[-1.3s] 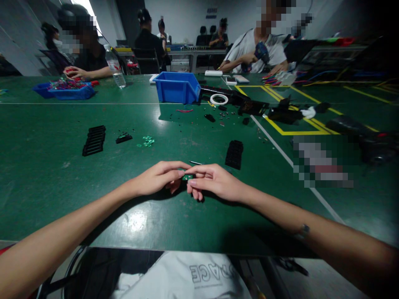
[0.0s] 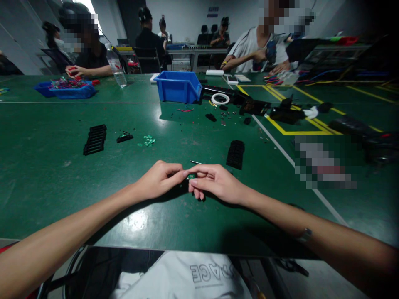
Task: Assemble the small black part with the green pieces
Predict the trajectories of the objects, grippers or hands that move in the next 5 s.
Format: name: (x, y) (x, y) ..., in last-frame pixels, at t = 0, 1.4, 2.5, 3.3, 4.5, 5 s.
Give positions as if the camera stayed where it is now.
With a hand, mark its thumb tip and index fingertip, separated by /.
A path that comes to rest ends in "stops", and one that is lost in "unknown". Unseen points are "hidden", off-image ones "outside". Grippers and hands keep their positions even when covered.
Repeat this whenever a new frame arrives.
left hand: (188, 174)/(178, 185) (190, 184)/(179, 186) (187, 181)/(180, 187) (187, 173)/(178, 180) stops
right hand: (189, 181)/(184, 179) (189, 182)/(186, 179) (189, 183)/(184, 182) (189, 177)/(187, 166) (197, 169)/(197, 168) (194, 171)/(193, 169)

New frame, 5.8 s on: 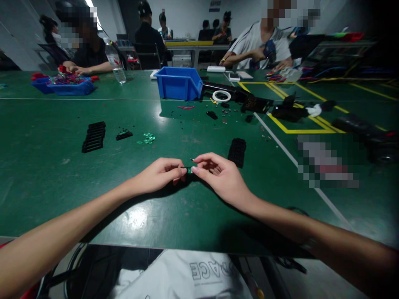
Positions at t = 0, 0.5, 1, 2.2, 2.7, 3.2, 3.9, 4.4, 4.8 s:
left hand: (188, 170)/(184, 180) (187, 171)/(184, 182) (187, 168)/(183, 179) (187, 168)/(182, 177) (188, 171)/(188, 172) (187, 176)/(197, 163) (187, 175)/(194, 162) (187, 176)/(196, 163) (188, 176)/(198, 164)
right hand: (193, 170)/(194, 164) (193, 170)/(196, 164) (193, 168)/(196, 169) (194, 167)/(196, 169) (194, 167)/(196, 170) (194, 167)/(196, 172) stops

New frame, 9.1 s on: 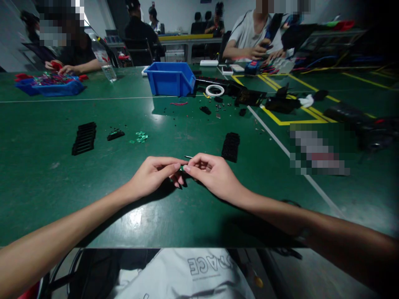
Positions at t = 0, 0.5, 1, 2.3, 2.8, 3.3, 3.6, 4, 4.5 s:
left hand: (181, 166)/(190, 165) (181, 165)/(191, 163) (181, 166)/(191, 166) (179, 165)/(191, 165) (183, 171)/(192, 162) (182, 166)/(190, 155) (182, 166)/(186, 156) (183, 169)/(173, 159) (182, 174)/(185, 166)
right hand: (185, 167)/(189, 172) (188, 160)/(191, 161) (186, 165)/(184, 167) (186, 164)/(185, 165) (187, 162)/(185, 161) (182, 169)/(182, 165) (181, 172)/(181, 167) (186, 167)/(180, 163) (189, 163)/(188, 161)

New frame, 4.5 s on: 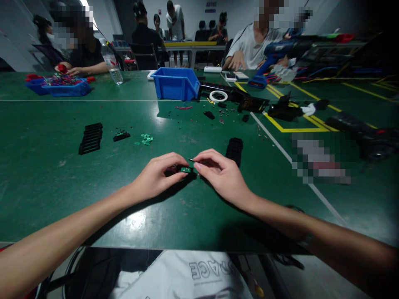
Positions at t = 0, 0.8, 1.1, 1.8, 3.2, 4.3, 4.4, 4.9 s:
right hand: (196, 166)/(194, 164) (189, 169)/(192, 172) (190, 167)/(194, 170) (190, 169)/(193, 172) (189, 170)/(195, 171) (191, 170)/(196, 171) (190, 170)/(195, 172) (190, 173)/(192, 162)

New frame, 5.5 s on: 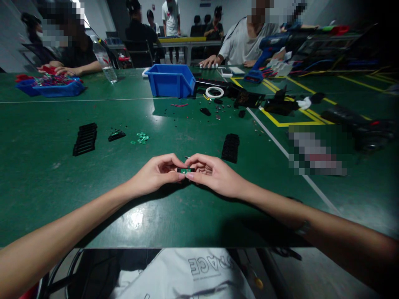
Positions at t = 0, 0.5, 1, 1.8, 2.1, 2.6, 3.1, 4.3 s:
left hand: (186, 178)/(184, 170) (185, 178)/(184, 171) (186, 175)/(187, 169) (187, 175)/(184, 172) (186, 175)/(184, 172) (185, 172)/(185, 172) (183, 166)/(188, 169) (183, 164)/(192, 159)
right hand: (187, 177)/(185, 170) (187, 177)/(176, 168) (188, 176)/(175, 167) (188, 175)/(175, 166) (188, 175)/(175, 166) (188, 175)/(175, 168) (188, 174)/(175, 167) (191, 165)/(178, 162)

